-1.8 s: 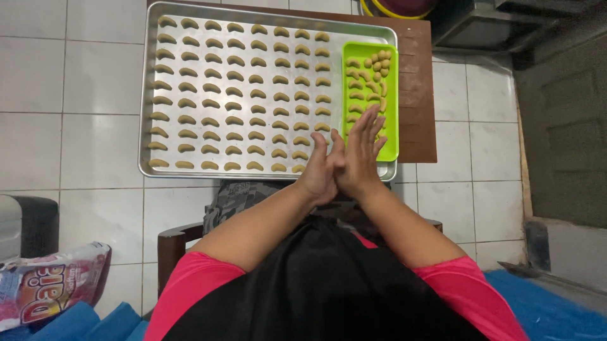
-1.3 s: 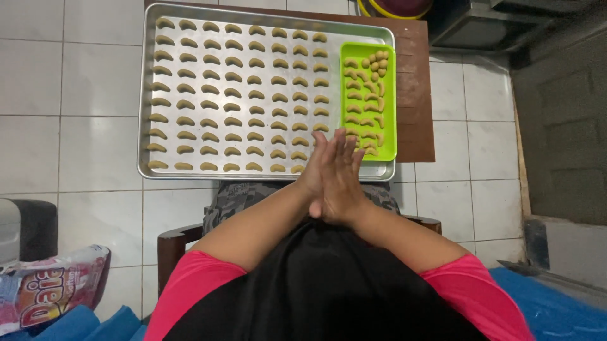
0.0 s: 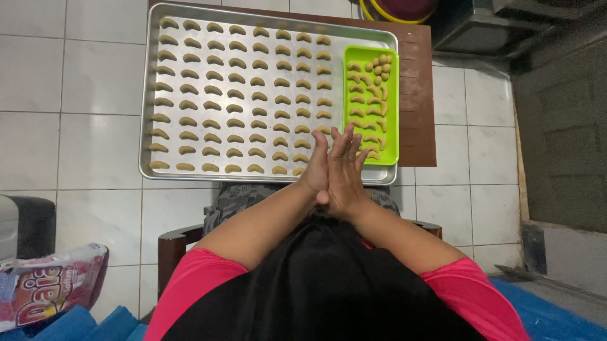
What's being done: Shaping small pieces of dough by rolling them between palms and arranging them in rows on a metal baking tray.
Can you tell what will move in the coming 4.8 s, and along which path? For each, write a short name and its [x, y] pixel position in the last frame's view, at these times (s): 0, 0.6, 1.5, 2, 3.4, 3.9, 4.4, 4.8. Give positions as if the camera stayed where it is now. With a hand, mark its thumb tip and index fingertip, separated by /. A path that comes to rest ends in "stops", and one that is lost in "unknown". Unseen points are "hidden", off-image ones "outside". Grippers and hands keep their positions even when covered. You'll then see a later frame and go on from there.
small dough piece: hidden [331, 160] [342, 146] [356, 105] stops
left hand: [316, 128]/[353, 123] [297, 121]/[347, 125] [335, 127]/[332, 120] [321, 112]/[318, 108] [303, 112]/[347, 118] [310, 204]/[345, 124] [320, 130]/[362, 131] [304, 208]/[348, 125]
right hand: [315, 203]/[342, 133] [349, 178]/[362, 116] [338, 151]/[338, 145] [356, 110]/[362, 103] [312, 194]/[313, 134] [320, 175]/[354, 120] [333, 136]/[377, 103] [323, 180]/[360, 125]

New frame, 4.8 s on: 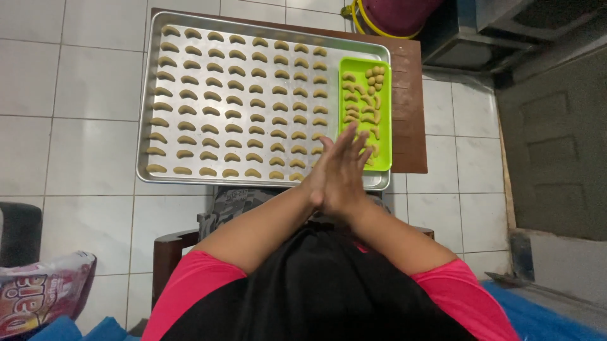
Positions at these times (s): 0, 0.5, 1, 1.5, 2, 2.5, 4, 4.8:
small dough piece: hidden hidden hidden hidden hidden hidden [361, 88] [357, 76]
left hand: [306, 207]/[347, 129] [309, 135]/[350, 129] [319, 134]/[352, 133] [310, 138]/[346, 133] [312, 136]/[344, 130] [307, 127]/[346, 122] [314, 107]/[313, 101] [312, 111]/[314, 109]
right hand: [322, 183]/[357, 131] [335, 147]/[367, 116] [307, 218]/[337, 145] [341, 149]/[370, 115] [315, 206]/[341, 138] [327, 167]/[353, 122] [363, 94]/[369, 89] [371, 84]/[380, 78]

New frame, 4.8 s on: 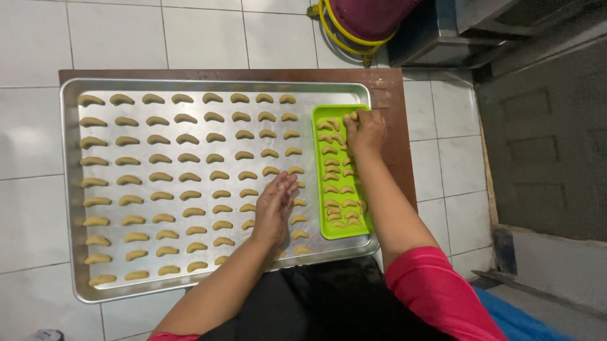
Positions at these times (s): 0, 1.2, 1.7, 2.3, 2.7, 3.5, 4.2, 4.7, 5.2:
left hand: [283, 183]/[285, 172] [292, 242]/[335, 217] [293, 248]/[337, 222] [296, 247]/[346, 239] [285, 253]/[351, 226] [293, 245]/[346, 227] outside/[334, 241] [280, 251]/[343, 222] [286, 247]/[327, 218]
right hand: [348, 121]/[357, 114] [320, 261]/[356, 200] [294, 331]/[316, 249] outside/[316, 257] [308, 308]/[328, 225] [315, 300]/[350, 213] [306, 308]/[334, 228] [306, 308]/[319, 223] [307, 309]/[331, 225]

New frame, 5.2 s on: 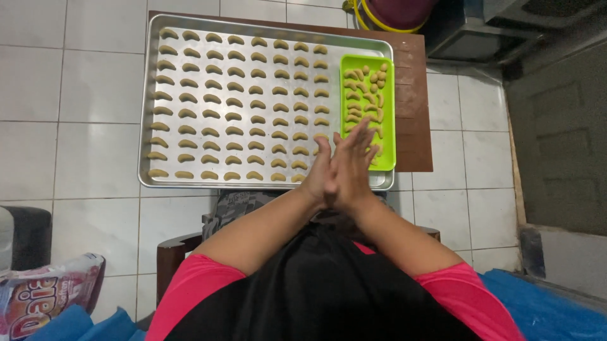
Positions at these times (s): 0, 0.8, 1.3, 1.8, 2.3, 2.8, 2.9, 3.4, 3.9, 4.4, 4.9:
small dough piece: hidden hidden [337, 167] [356, 143] [369, 127] [370, 124] [370, 124] hidden hidden hidden hidden
small dough piece: [374, 87] [374, 87] [374, 87] [374, 87] [374, 87] [374, 87] [374, 87] [355, 107] hidden hidden hidden
left hand: [313, 136]/[349, 130] [310, 129]/[361, 130] [307, 138]/[346, 134] [348, 151]/[351, 134] [321, 127]/[315, 122] [326, 120]/[325, 116] [325, 119]/[324, 115] [323, 112]/[328, 112] [306, 123]/[343, 126] [336, 133]/[380, 136] [323, 137]/[365, 135]
right hand: [326, 186]/[352, 130] [324, 171]/[358, 117] [332, 176]/[341, 157] [337, 178]/[338, 179] [368, 132]/[370, 124] [377, 113]/[381, 105] [380, 99]/[386, 89] [346, 117]/[356, 100] [319, 202]/[316, 144] [330, 191]/[366, 134] [334, 178]/[358, 135]

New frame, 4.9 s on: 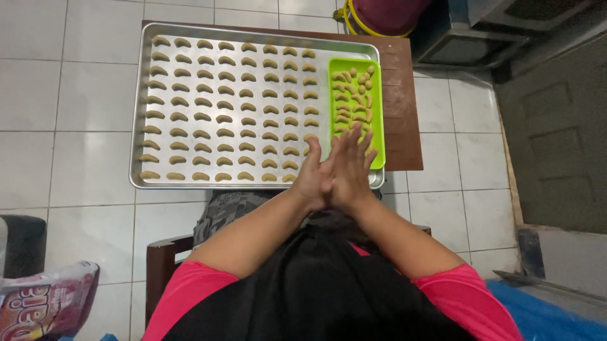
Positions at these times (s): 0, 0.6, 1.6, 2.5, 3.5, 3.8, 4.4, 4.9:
left hand: [308, 135]/[350, 133] [308, 132]/[351, 138] [269, 126]/[319, 130] [284, 202]/[309, 127] [293, 189]/[322, 123] [295, 185]/[327, 121] [285, 118]/[337, 133] [277, 131]/[324, 135]
right hand: [321, 175]/[344, 133] [304, 203]/[334, 141] [281, 217]/[296, 142] [297, 173]/[320, 126] [299, 185]/[327, 128] [302, 179]/[332, 123] [298, 168]/[327, 117] [312, 166]/[324, 140]

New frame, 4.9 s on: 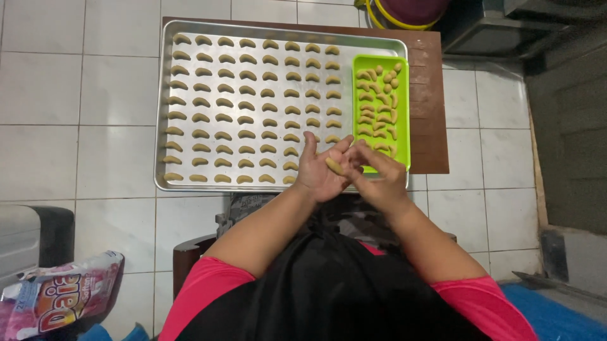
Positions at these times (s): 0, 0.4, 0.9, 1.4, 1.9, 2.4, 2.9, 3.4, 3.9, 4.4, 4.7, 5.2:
small dough piece: [334, 166] [344, 179] [355, 164] [375, 139] [374, 137] hidden hidden hidden hidden hidden hidden hidden
small dough piece: [379, 69] [379, 69] [379, 69] [379, 69] [379, 69] [379, 72] [338, 145] hidden hidden hidden hidden hidden
left hand: [300, 134]/[350, 139] [329, 134]/[343, 126] [337, 138]/[342, 132] [325, 130]/[330, 129] [329, 126]/[332, 124] [327, 120]/[331, 118] [332, 115]/[362, 122] [334, 153]/[359, 126] [324, 144]/[370, 146] [335, 151]/[369, 152] [332, 149]/[365, 149] [331, 146]/[386, 161]
right hand: [338, 173]/[351, 147] [338, 186]/[338, 174] [351, 169]/[351, 163] [374, 147]/[376, 139] [383, 109]/[388, 101] [377, 75]/[384, 78] [338, 152]/[339, 140] [337, 194]/[358, 134] [341, 153]/[381, 123] [315, 240]/[337, 165] [316, 234]/[340, 161] [330, 176]/[367, 125]

